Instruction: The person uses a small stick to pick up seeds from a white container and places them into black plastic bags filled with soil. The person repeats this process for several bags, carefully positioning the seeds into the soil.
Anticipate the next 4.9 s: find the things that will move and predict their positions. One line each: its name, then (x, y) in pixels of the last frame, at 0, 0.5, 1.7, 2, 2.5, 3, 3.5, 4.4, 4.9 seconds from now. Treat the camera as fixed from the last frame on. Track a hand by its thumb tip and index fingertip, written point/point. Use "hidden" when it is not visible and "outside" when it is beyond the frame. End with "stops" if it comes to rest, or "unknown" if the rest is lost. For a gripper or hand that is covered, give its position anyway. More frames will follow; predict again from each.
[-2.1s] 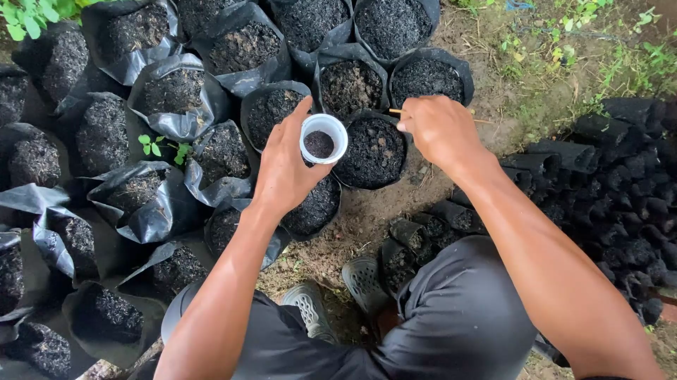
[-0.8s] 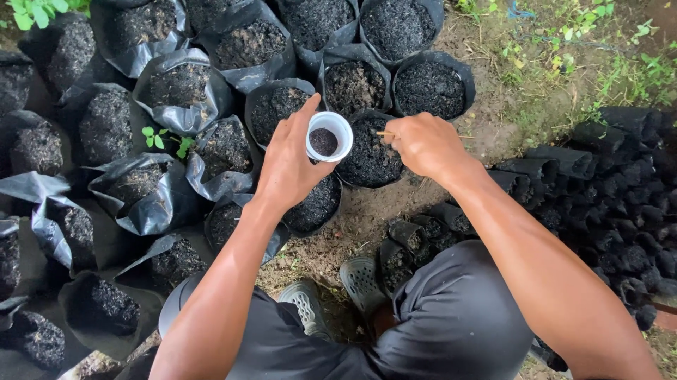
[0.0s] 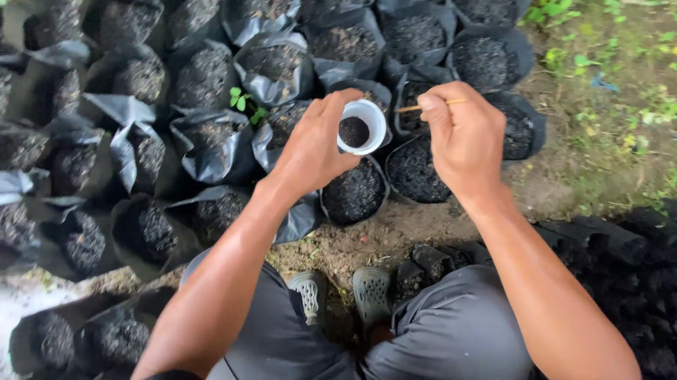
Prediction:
small white seed cup: (361, 127) (300, 160) (291, 194) stops
thin wooden stick: (432, 104) (352, 142) (372, 170) (383, 167) (386, 166) (377, 162) (365, 165) (364, 168) (361, 177)
left hand: (355, 155)/(360, 93) (308, 183)/(298, 133) (319, 192)/(317, 166) (342, 175)/(342, 166) (321, 163)/(335, 161) (329, 161)/(342, 158) (320, 168)/(340, 157) (322, 169)/(324, 173) (320, 175)/(319, 181)
right hand: (429, 91)/(424, 107) (350, 138)/(348, 145) (382, 168)/(373, 170) (389, 170)/(385, 166) (393, 165)/(382, 163) (378, 160)/(372, 158) (368, 164)/(361, 162) (366, 168)/(358, 168) (364, 176)/(357, 176)

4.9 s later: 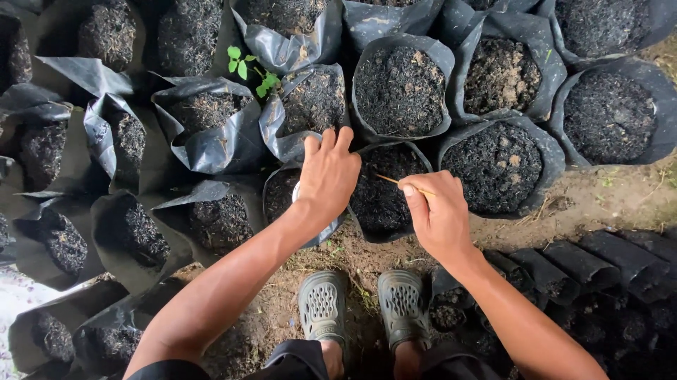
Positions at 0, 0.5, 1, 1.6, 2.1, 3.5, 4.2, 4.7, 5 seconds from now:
thin wooden stick: (405, 185) (429, 184) (435, 198) (544, 261) (547, 260) (416, 161) (397, 176) (400, 181) (408, 183)
tiny green weed sprout: hidden (396, 170) (412, 187) (470, 246) hidden hidden hidden hidden hidden
left hand: (345, 169)/(344, 178) (381, 161)/(387, 158) (394, 177)/(399, 175) (458, 235)/(468, 234) (443, 229)/(453, 228) (351, 165)/(371, 149) stops
right hand: (410, 185)/(399, 182) (428, 175)/(416, 167) (422, 192)/(417, 188) (548, 250)/(550, 251) (551, 255)/(551, 251) (420, 157)/(409, 157) (398, 173)/(390, 175) (402, 179)/(393, 181) (405, 180)/(397, 186)

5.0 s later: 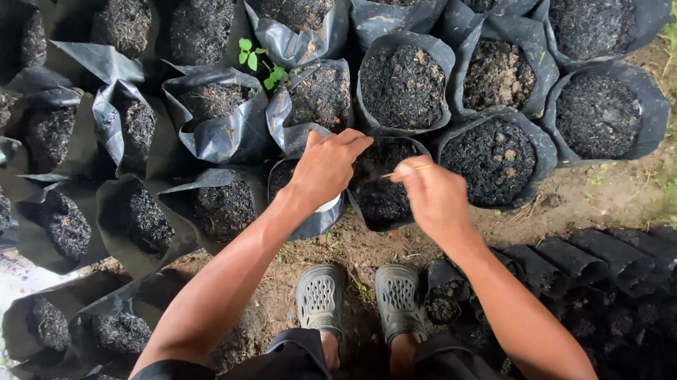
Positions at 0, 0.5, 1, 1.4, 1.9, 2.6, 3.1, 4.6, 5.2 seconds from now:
thin wooden stick: (406, 171) (419, 184) (419, 203) (421, 200) (426, 195) (437, 177) (432, 161) (436, 170) (446, 175)
small brownish soil clump: hidden (404, 185) (404, 185) (404, 185) (419, 187) (417, 180) (410, 168) stops
left hand: (347, 154)/(368, 142) (346, 162)/(363, 148) (367, 225)/(375, 222) (366, 233)/(370, 233) (400, 235)/(404, 227) (401, 236)/(408, 228) (416, 223)/(418, 220) (401, 229)/(417, 212) (367, 190)/(378, 188)
right hand: (404, 167)/(396, 174) (423, 182)/(416, 187) (414, 203)/(412, 200) (416, 197)/(410, 197) (419, 196)/(418, 197) (439, 173)/(432, 178) (424, 157)/(423, 162) (436, 167)/(432, 171) (451, 169)/(443, 173)

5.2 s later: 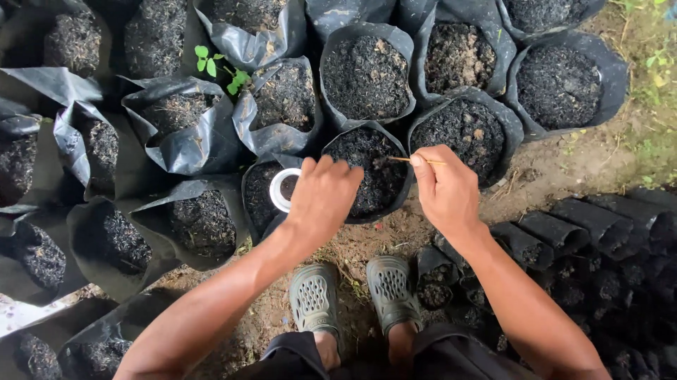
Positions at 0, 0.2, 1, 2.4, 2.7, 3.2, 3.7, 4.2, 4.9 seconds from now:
thin wooden stick: (417, 160) (413, 159) (415, 171) (416, 177) (507, 181) (640, 239) (598, 214) (434, 169) (398, 162)
small brownish soil clump: (381, 163) (377, 162) (363, 158) (366, 156) (425, 155) (584, 168) hidden hidden hidden
left hand: (344, 184)/(354, 181) (369, 171)/(366, 157) (362, 164)/(356, 159) (362, 157)/(356, 151) (403, 167)/(401, 155) (536, 159)/(536, 164) (546, 129)/(559, 129) (355, 149)/(356, 142) (349, 156)/(347, 144)
right hand: (420, 154)/(414, 159) (414, 154)/(410, 160) (423, 166)/(408, 165) (424, 173)/(410, 173) (527, 177)/(501, 187) (653, 238)/(620, 236) (618, 218)/(595, 211) (440, 162)/(423, 158) (398, 158)/(392, 158)

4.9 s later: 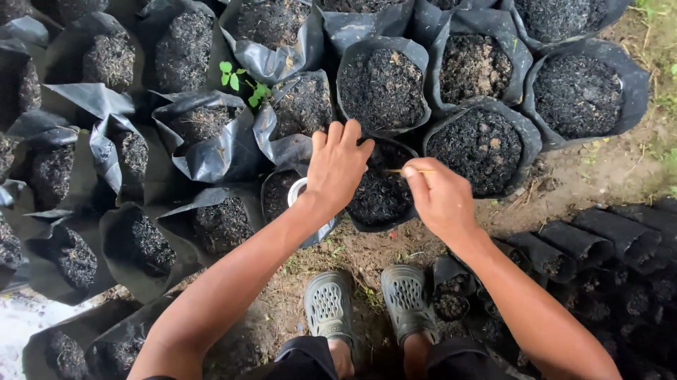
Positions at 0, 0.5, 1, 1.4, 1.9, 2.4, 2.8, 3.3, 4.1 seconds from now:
thin wooden stick: (410, 171) (413, 164) (424, 174) (417, 172) (414, 175) (418, 174) (417, 177) (427, 175) (628, 254)
small dark charcoal lump: hidden hidden hidden (372, 166) hidden hidden hidden (381, 171) (542, 199)
left hand: (362, 164)/(360, 153) (372, 169)/(361, 154) (375, 179)/(363, 159) (368, 177)/(361, 160) (377, 177)/(372, 163) (377, 175)/(369, 164) (373, 171)/(367, 161) (370, 175)/(372, 163) (523, 197)/(530, 190)
right hand: (410, 167)/(404, 168) (417, 159)/(406, 161) (429, 170)/(418, 171) (421, 168)/(411, 170) (414, 172)/(408, 173) (418, 171)/(412, 171) (416, 173)/(413, 177) (434, 172)/(424, 174) (634, 250)/(611, 243)

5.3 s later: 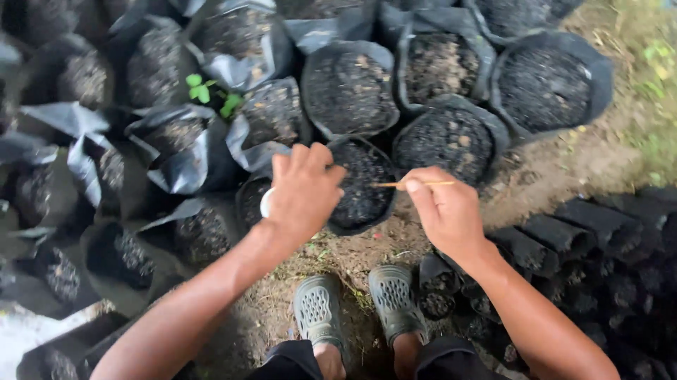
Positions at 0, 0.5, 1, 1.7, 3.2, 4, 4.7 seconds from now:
thin wooden stick: (415, 184) (384, 184) (356, 187) (368, 161) (399, 172) (405, 176) (411, 183)
left hand: (338, 195)/(336, 178) (325, 190)/(318, 197) (311, 173)/(311, 181) (313, 168)/(322, 155) (349, 146)/(358, 140) (360, 150)/(366, 150) (371, 161)/(383, 166)
right hand: (412, 181)/(402, 180) (381, 180)/(375, 179) (348, 187)/(346, 184) (366, 159)/(359, 158) (392, 171)/(393, 170) (401, 173)/(400, 176) (407, 182)/(404, 184)

